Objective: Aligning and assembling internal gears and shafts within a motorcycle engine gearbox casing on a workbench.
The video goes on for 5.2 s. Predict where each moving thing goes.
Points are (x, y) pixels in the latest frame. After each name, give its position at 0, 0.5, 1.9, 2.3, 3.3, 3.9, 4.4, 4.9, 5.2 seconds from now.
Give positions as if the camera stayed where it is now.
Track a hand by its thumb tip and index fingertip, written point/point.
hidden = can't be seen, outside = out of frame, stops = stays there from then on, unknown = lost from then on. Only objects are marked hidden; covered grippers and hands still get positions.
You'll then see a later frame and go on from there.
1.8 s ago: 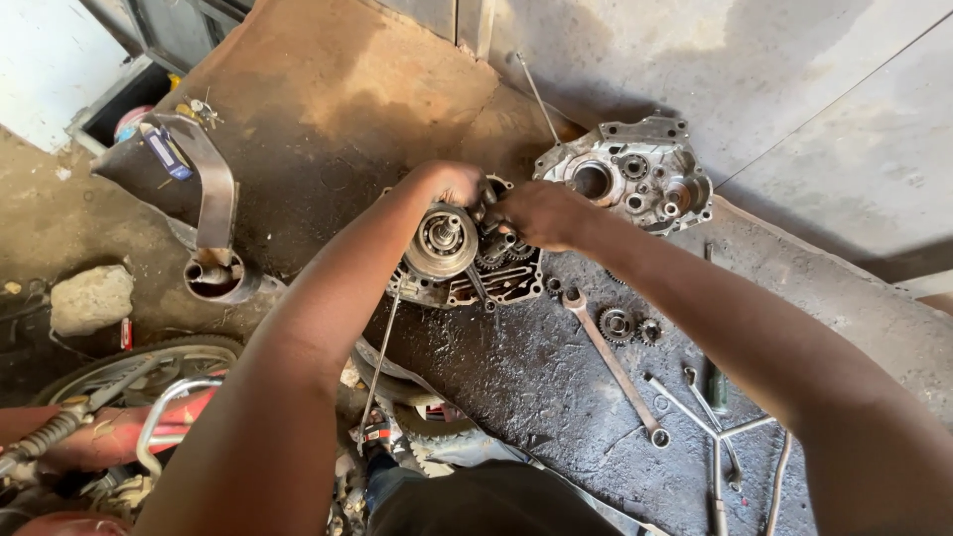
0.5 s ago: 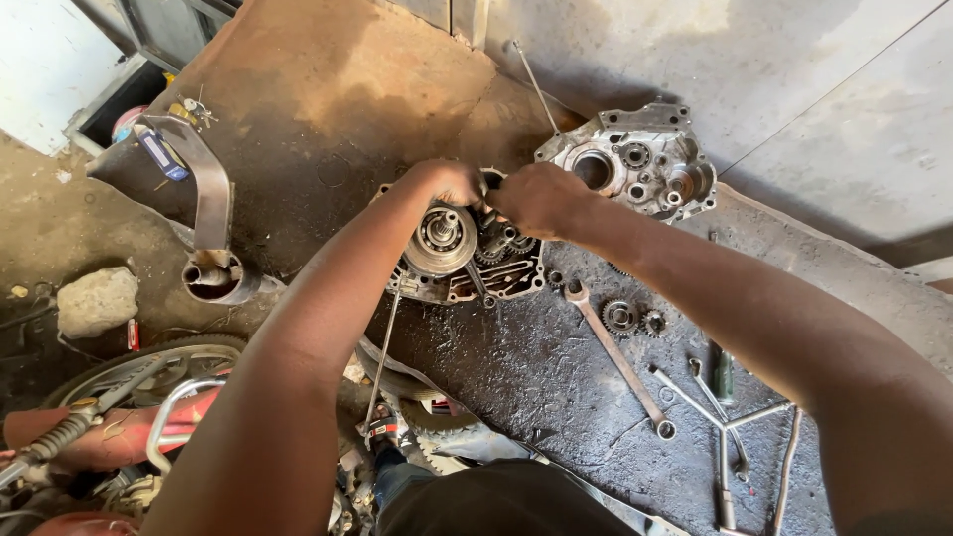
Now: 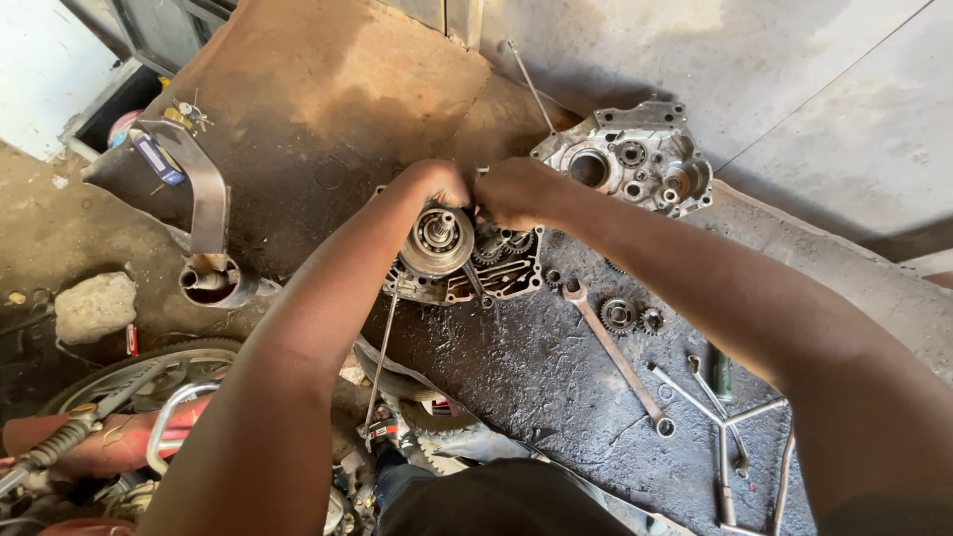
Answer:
left hand: (477, 213)/(467, 200) (466, 215)/(463, 212) (471, 211)/(465, 202) (476, 214)/(474, 207) (494, 216)/(480, 211) (484, 207)/(472, 208) (479, 196)/(472, 198) (468, 210)/(478, 208) (483, 201)/(489, 197)
right hand: (484, 216)/(506, 218) (501, 213)/(518, 213) (477, 207)/(498, 220) (482, 233)/(482, 232) (482, 220)/(477, 221) (494, 225)/(488, 224) (498, 209)/(503, 212) (624, 376)/(633, 353) (608, 377)/(621, 362)

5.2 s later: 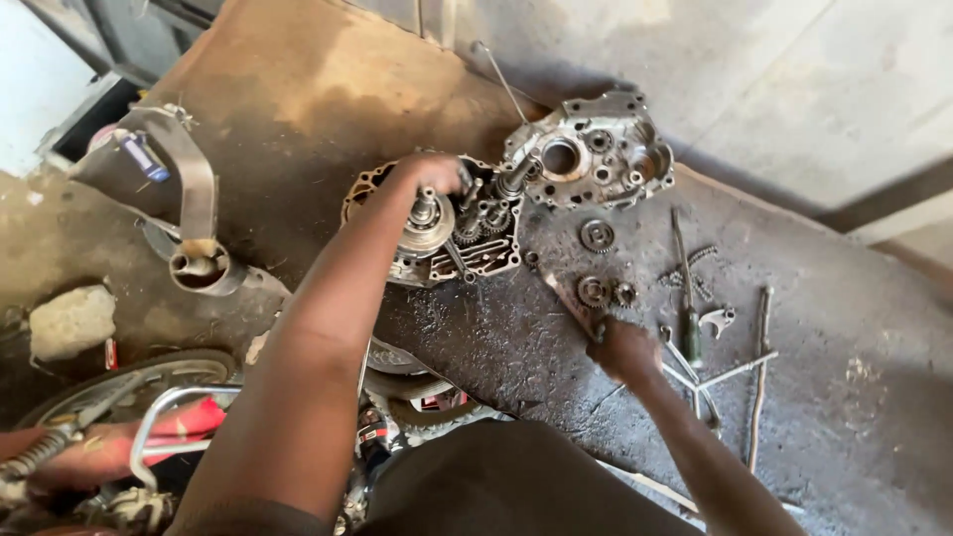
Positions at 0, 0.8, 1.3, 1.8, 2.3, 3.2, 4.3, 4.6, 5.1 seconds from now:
large combination wrench: (584, 323) (536, 246) (532, 236) (532, 231) (551, 209) (548, 214) (527, 239) (522, 238) (532, 237)
right hand: (583, 352)/(595, 338) (543, 272)/(533, 253) (542, 257)/(528, 231) (541, 257)/(534, 242) (553, 246)/(555, 205) (551, 247)/(543, 222) (535, 262)/(524, 233) (529, 262)/(523, 234) (540, 257)/(527, 226)

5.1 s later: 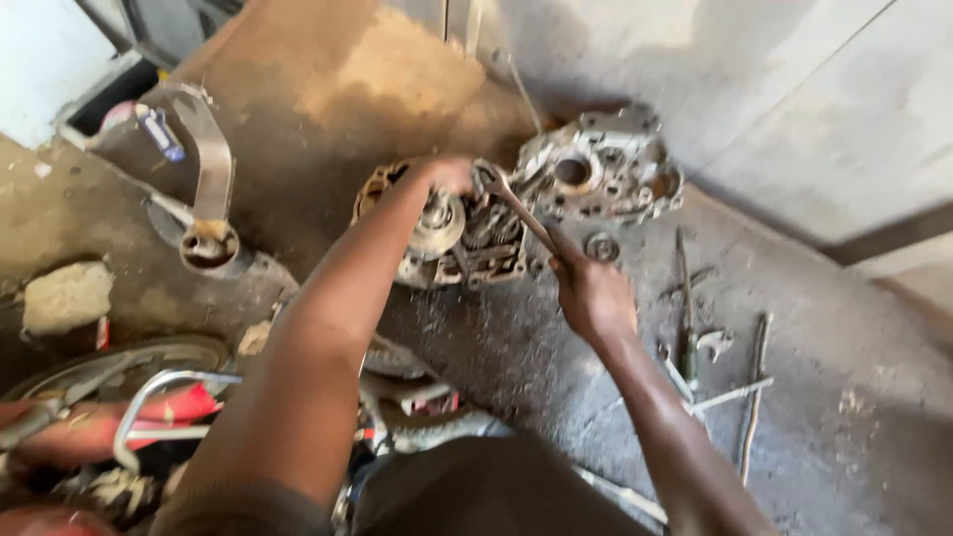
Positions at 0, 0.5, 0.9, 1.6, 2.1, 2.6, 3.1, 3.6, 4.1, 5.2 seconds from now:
large combination wrench: (546, 240) (540, 241) (551, 228) (546, 228) (539, 232) (564, 266) (561, 282) (540, 246) (535, 249) (573, 351)
left hand: (467, 199)/(459, 192) (470, 193)/(462, 194) (464, 202)/(459, 200) (489, 148)/(484, 147) (448, 177)/(448, 169) (493, 190)/(486, 188) (473, 215)/(472, 201) (489, 181)/(475, 190) (493, 141)/(479, 155) (365, 191)/(313, 180)
right hand: (553, 262)/(541, 230) (537, 261)/(538, 257) (544, 250)/(533, 218) (547, 261)/(541, 237) (539, 263)/(530, 221) (573, 301)/(571, 266) (571, 317)/(572, 282) (545, 278)/(541, 240) (529, 268)/(523, 261) (569, 255)/(564, 253)

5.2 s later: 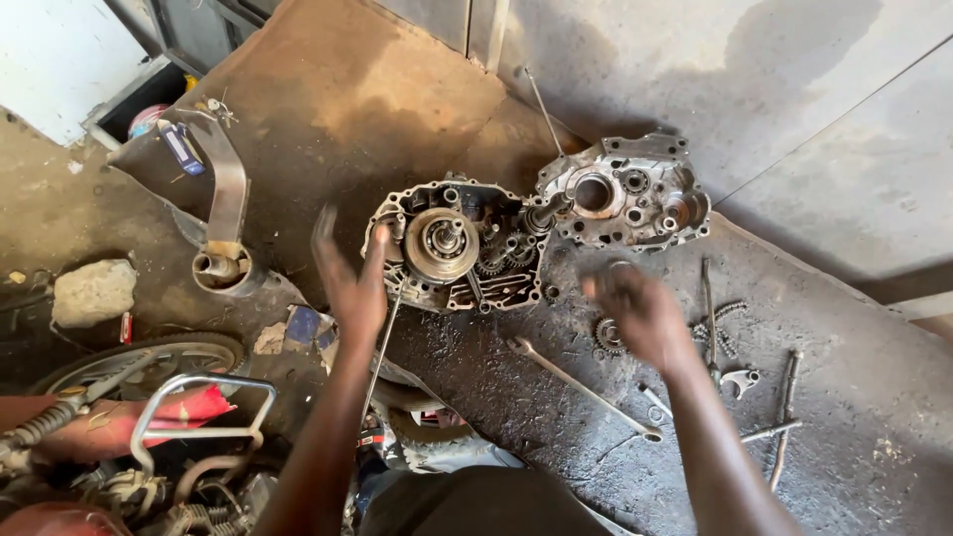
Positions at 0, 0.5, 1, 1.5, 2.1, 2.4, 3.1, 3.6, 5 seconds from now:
left hand: (381, 225)/(330, 209) (370, 226)/(382, 237) (364, 229)/(380, 237) (365, 227)/(383, 234) (366, 229)/(382, 235) (364, 229)/(381, 233) (363, 230)/(380, 235) (359, 232)/(377, 236) (393, 204)/(384, 190)
right hand: (590, 293)/(585, 288) (495, 211)/(486, 201) (504, 243)/(510, 243) (503, 252)/(490, 245) (499, 261)/(494, 245) (503, 251)/(495, 239) (501, 251)/(497, 240) (497, 256)/(487, 232) (504, 250)/(512, 236)

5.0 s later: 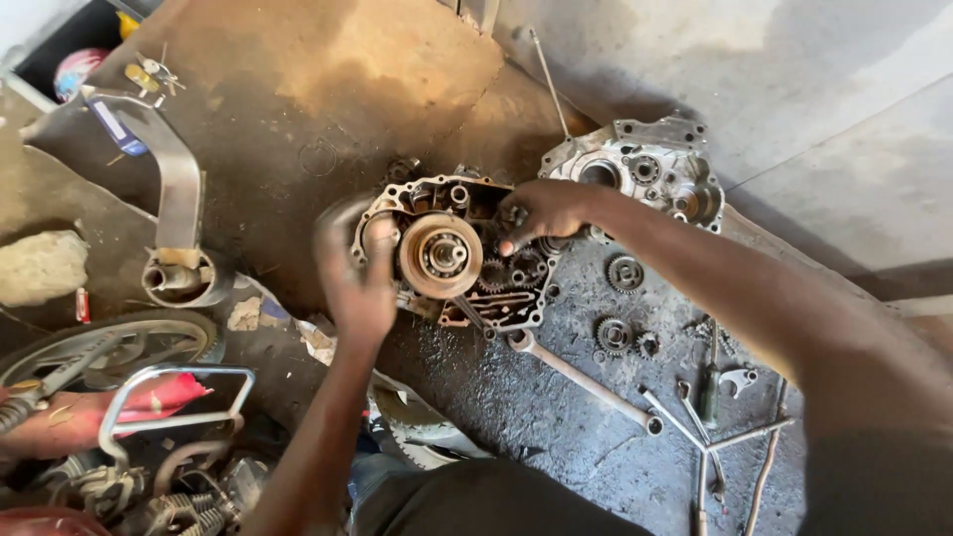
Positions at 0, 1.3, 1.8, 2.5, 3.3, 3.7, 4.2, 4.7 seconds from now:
large combination wrench: (587, 383) (582, 380) (585, 391) (577, 323) (566, 317) (612, 356) (592, 398) (590, 413)
left hand: (379, 220)/(367, 201) (508, 241)/(509, 227) (516, 238)/(517, 223) (538, 185)/(505, 202) (552, 187)/(524, 187) (546, 203)/(509, 207) (550, 220)/(514, 221) (422, 254)/(365, 215)
right hand: (501, 256)/(509, 237) (592, 399)/(587, 369) (580, 406)/(594, 400) (580, 360)/(578, 317) (572, 348)/(561, 325) (615, 382)/(608, 340) (595, 403)/(591, 388) (496, 215)/(495, 206)

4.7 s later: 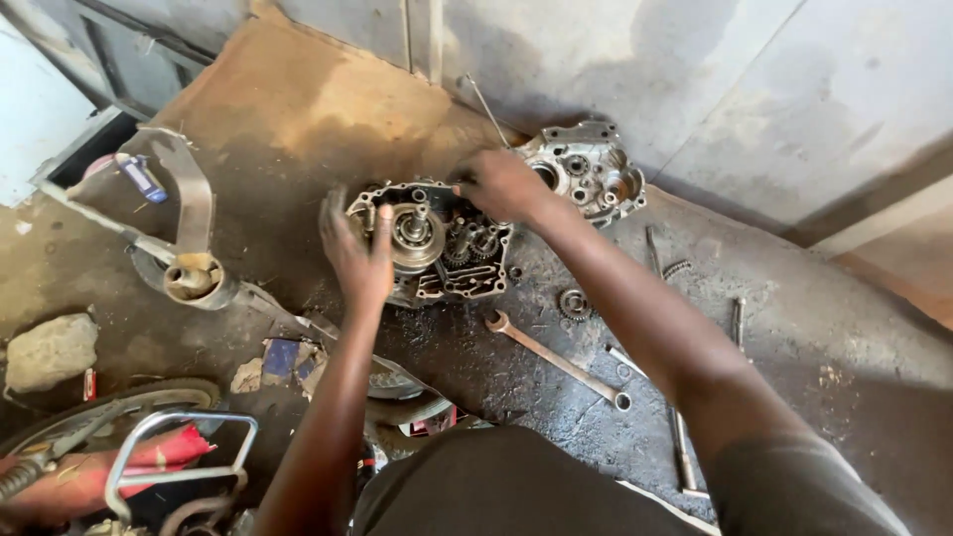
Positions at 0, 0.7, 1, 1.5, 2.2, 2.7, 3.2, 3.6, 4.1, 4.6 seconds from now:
left hand: (388, 208)/(344, 191) (408, 228)/(369, 208) stops
right hand: (449, 187)/(449, 183) (460, 238)/(480, 215) (460, 238)/(475, 216) (468, 232)/(484, 216) (462, 234)/(478, 224) (460, 198)/(461, 191) (484, 243)/(472, 235) (467, 241)/(493, 239) (471, 240)/(470, 233) (513, 246)/(517, 240)

